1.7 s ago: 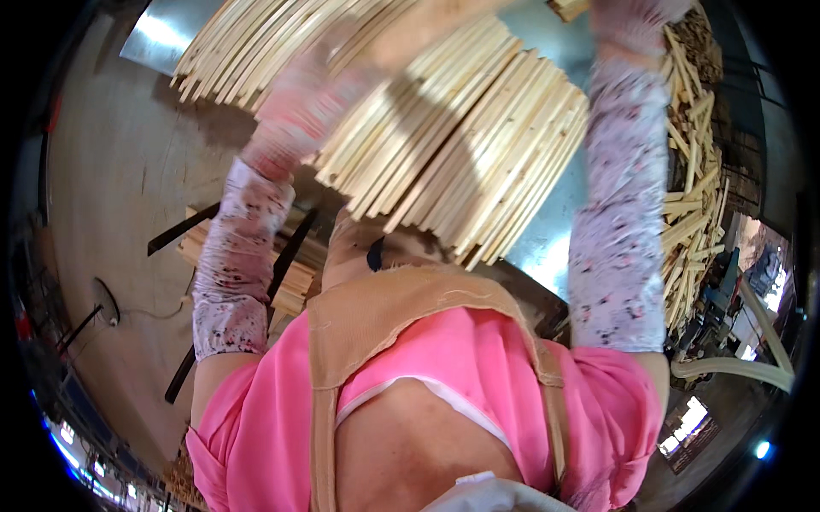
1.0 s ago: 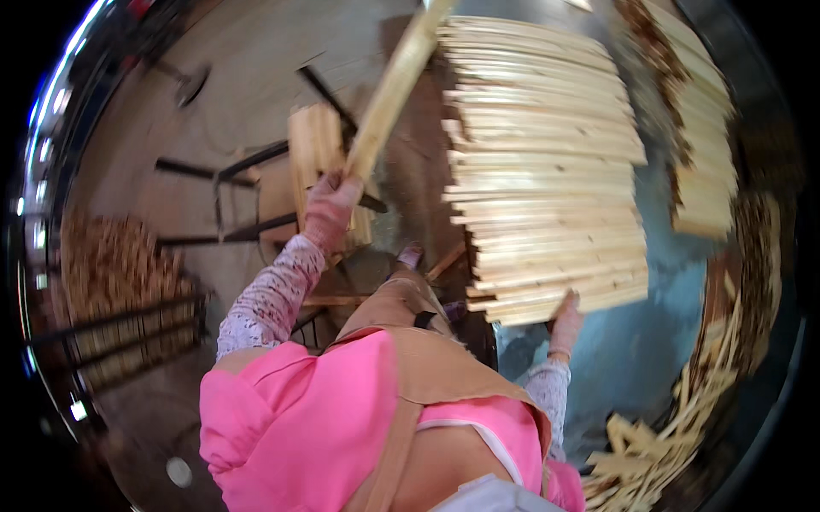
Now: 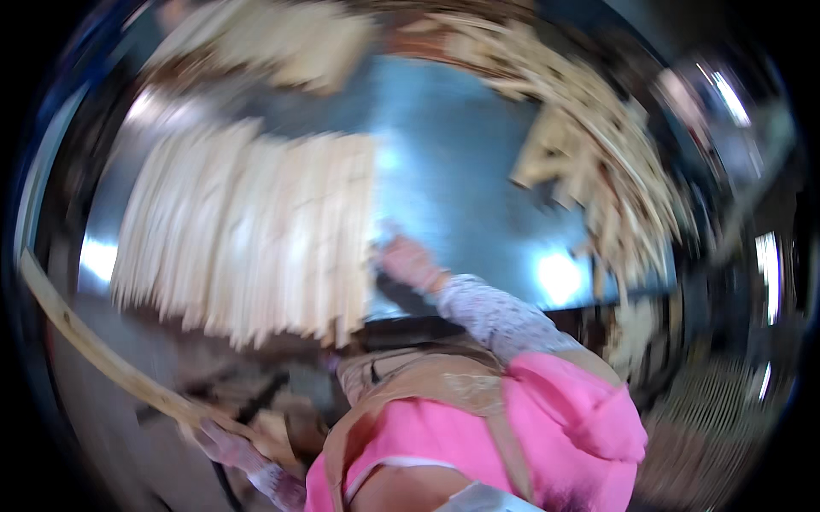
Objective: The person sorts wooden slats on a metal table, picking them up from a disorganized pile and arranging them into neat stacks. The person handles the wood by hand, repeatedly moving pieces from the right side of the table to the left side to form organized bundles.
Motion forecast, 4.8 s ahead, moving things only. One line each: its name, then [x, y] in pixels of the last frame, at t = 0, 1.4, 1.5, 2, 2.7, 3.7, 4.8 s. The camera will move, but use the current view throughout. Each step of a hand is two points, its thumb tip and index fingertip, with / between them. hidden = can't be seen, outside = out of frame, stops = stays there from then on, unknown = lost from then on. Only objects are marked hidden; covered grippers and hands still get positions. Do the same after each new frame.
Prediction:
long pale wooden slat: [109, 365] [626, 363] stops
tan wooden slat: hidden [579, 237] [579, 237] [553, 265] [507, 148] [464, 209] [423, 223]
slightly curved wooden slat: hidden [529, 138] [529, 138] [529, 138] [531, 122] [453, 188] [379, 232]
wooden slat with chipped end: hidden hidden hidden hidden hidden [501, 182] [393, 221]
left hand: [211, 401]/[201, 396] [586, 264]/[574, 235] [585, 262]/[569, 232] [523, 292]/[522, 267] [513, 165]/[498, 152] [461, 229]/[450, 225] [394, 285]/[384, 272]
right hand: [388, 261]/[392, 261] [642, 307]/[646, 311] [646, 297]/[652, 297] [581, 165]/[589, 163] [547, 168]/[561, 175] [509, 243]/[504, 225] [407, 278]/[406, 271]

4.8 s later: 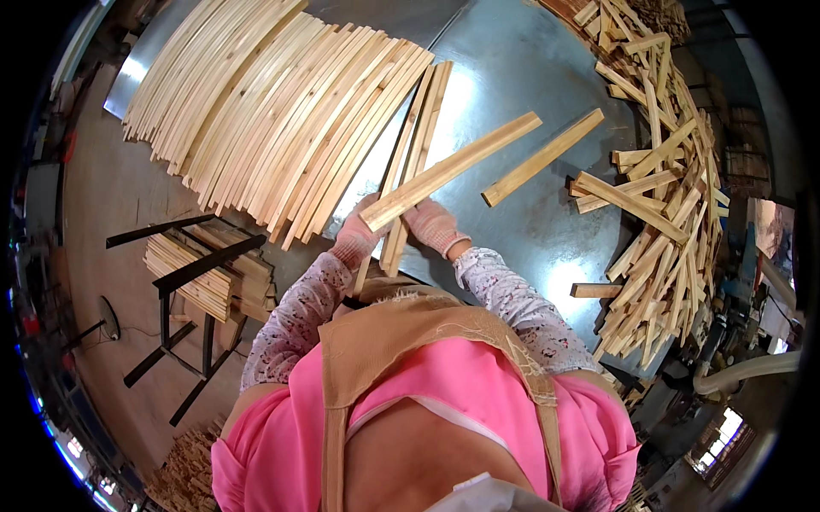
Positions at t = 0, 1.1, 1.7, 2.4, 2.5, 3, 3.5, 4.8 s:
tan wooden slat: [451, 170] [453, 133] [481, 171] hidden hidden hidden hidden hidden
slightly curved wooden slat: [400, 154] [408, 148] [368, 164] hidden hidden hidden hidden hidden
wooden slat with chipped end: [419, 151] [431, 125] [430, 137] [430, 112] [449, 121] [551, 185] [652, 341] hidden
golden wooden slat: [543, 157] [543, 157] [543, 157] [548, 150] [551, 161] [563, 186] [650, 329] hidden
left hand: [384, 214]/[384, 195] [395, 210]/[386, 192] [402, 234]/[383, 190] [375, 201]/[360, 181] [401, 194]/[385, 177] [510, 231]/[504, 216] [610, 354]/[609, 339] [593, 364]/[596, 349]
right hand: [401, 215]/[408, 205] [408, 198]/[402, 188] [485, 163]/[484, 159] [475, 159]/[497, 151] [522, 187]/[543, 187] [543, 237]/[539, 229] [630, 358]/[634, 350] [566, 396]/[560, 402]

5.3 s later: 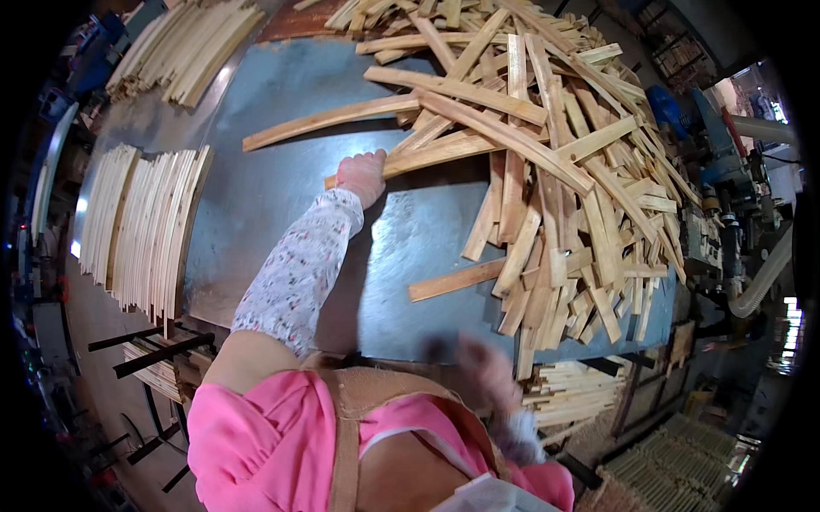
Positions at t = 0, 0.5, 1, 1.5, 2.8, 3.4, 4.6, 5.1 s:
small bunch of wooden slats: [423, 156] [298, 266] [298, 252] [265, 255] [271, 194] [242, 224] hidden hidden
flat wooden slat: hidden [396, 216] [380, 213] [342, 215] hidden hidden hidden hidden
rough yellowish wooden slat: [506, 137] [506, 137] [506, 137] [506, 137] [396, 99] hidden [361, 172] [308, 162]
notched pale wooden slat: hidden hidden hidden hidden hidden hidden [429, 16] [373, 55]
left hand: [382, 185]/[377, 157] [235, 325]/[231, 303] [244, 320]/[235, 299] [238, 356]/[260, 333] [275, 240]/[297, 242] [243, 281]/[233, 275] [354, 194]/[352, 188] [301, 177]/[310, 179]
right hand: [463, 356]/[466, 340] [420, 205]/[440, 181] [382, 187]/[383, 190] [323, 275]/[323, 266] [441, 148]/[449, 124] [253, 287]/[252, 282] [436, 60]/[449, 42] [404, 117]/[419, 88]

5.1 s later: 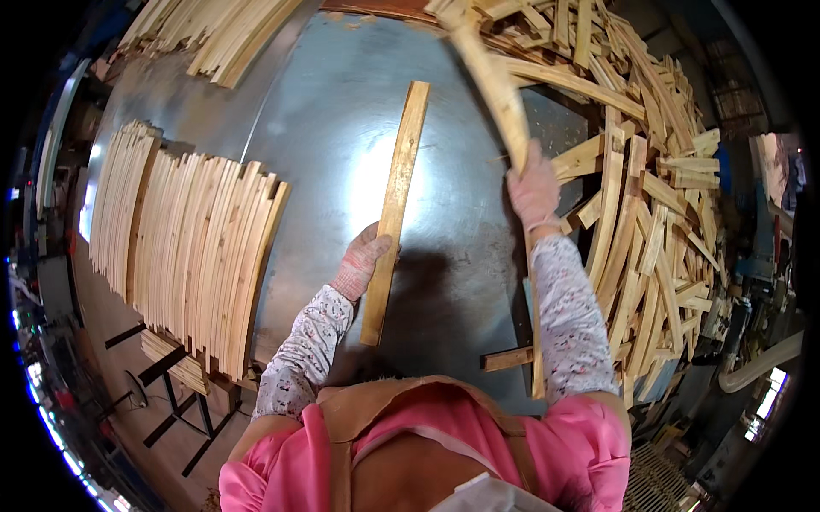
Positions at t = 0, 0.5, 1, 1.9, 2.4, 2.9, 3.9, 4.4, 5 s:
rough yellowish wooden slat: [395, 211] [262, 239] [241, 270] [565, 452] hidden hidden hidden hidden hidden
notched pale wooden slat: [493, 83] [343, 254] [278, 239] hidden hidden hidden hidden hidden hidden
light brown wooden slat: [537, 320] [537, 320] [537, 320] [466, 334] [533, 358] hidden hidden hidden hidden
pair of pale wooden slats: hidden hidden hidden hidden hidden [614, 211] [354, 268] [298, 248] [285, 246]
knotty wooden slat: hidden hidden hidden hidden hidden hidden [587, 237] [544, 220] [249, 288]
left hand: [389, 236]/[394, 229] [263, 268]/[273, 249] [245, 294]/[250, 273] [447, 327]/[468, 310] [484, 368]/[500, 342] [596, 268]/[572, 223] [340, 297]/[329, 265] [290, 312]/[283, 286] [259, 290]/[266, 266]
right hand: [512, 172]/[536, 141] [338, 279]/[343, 266] [266, 350]/[272, 330] [549, 453]/[546, 451] [571, 443]/[568, 446] [609, 324]/[618, 307] [360, 350]/[360, 334] [536, 224]/[542, 189] [297, 283]/[323, 246]

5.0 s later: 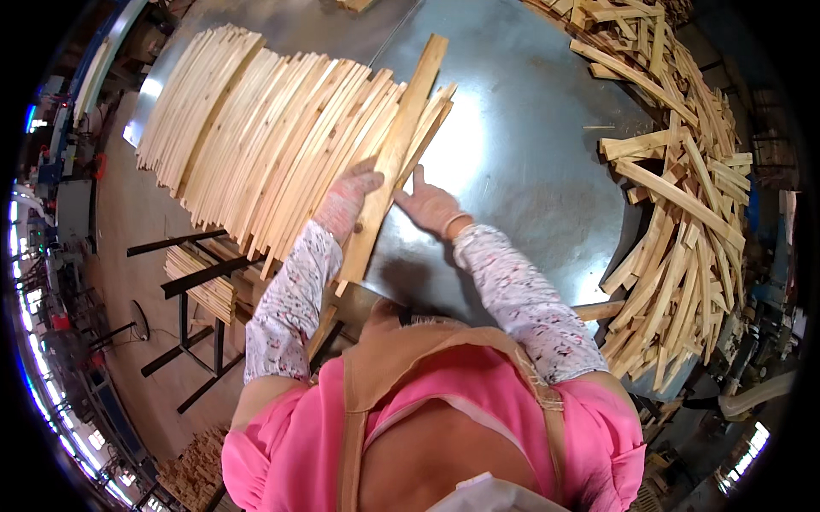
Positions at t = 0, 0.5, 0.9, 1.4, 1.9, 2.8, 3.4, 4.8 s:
knotty wooden slat: [391, 160] [425, 175] [420, 191] hidden hidden hidden hidden hidden
pale wooden slat: [680, 202] [659, 206] [605, 205] [169, 259] hidden hidden hidden hidden
left hand: [380, 177]/[382, 163] [390, 233]/[381, 212] [385, 240]/[386, 218] [261, 282]/[240, 271] [228, 304]/[227, 302] [275, 219]/[262, 195] [359, 243]/[349, 215] [362, 229]/[352, 210]
right hand: [399, 193]/[427, 168] [623, 194]/[625, 169] [581, 173]/[584, 169] [421, 148]/[432, 146] [455, 161]/[454, 145] [420, 106]/[428, 94] [418, 110]/[424, 106] [422, 99]/[433, 97]

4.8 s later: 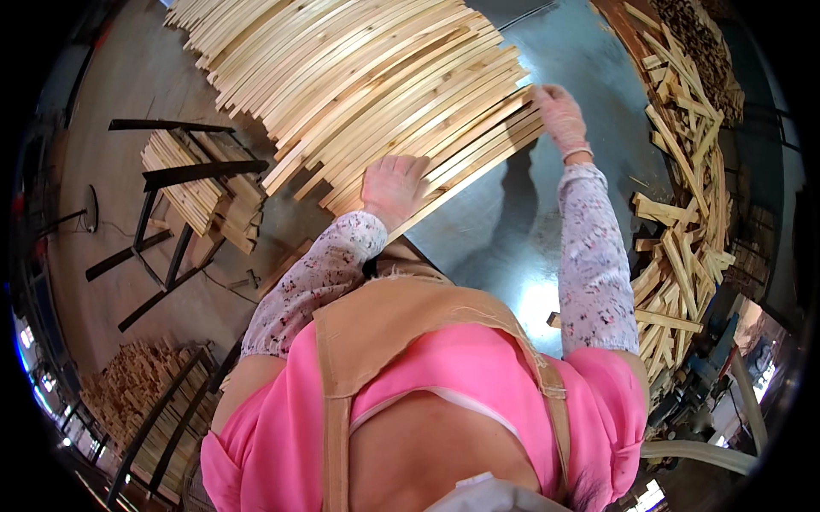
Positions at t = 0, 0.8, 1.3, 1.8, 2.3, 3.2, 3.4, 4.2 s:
smooth pale wooden slat: hidden [545, 110] [468, 156] [351, 69] hidden hidden hidden hidden
straight pale wooden slat: hidden hidden hidden hidden hidden [596, 269] [556, 266] hidden
brown wooden slat: hidden hidden hidden hidden [614, 306] [580, 302] stops
wide golden wooden slat: hidden hidden hidden hidden [671, 325] [677, 326] [677, 329] [710, 316]
left hand: [429, 184]/[422, 160] [483, 179]/[485, 155] [418, 164]/[414, 141] [326, 106]/[317, 69] [412, 118]/[403, 83] [579, 288]/[570, 271] [502, 279]/[500, 262] [628, 273]/[638, 254]
right hand: [531, 89]/[534, 90] [518, 112]/[516, 102] [472, 156]/[477, 120] [439, 176]/[450, 166] [584, 297]/[597, 302] [645, 297]/[637, 295] [655, 294]/[644, 292] [647, 300]/[646, 293]

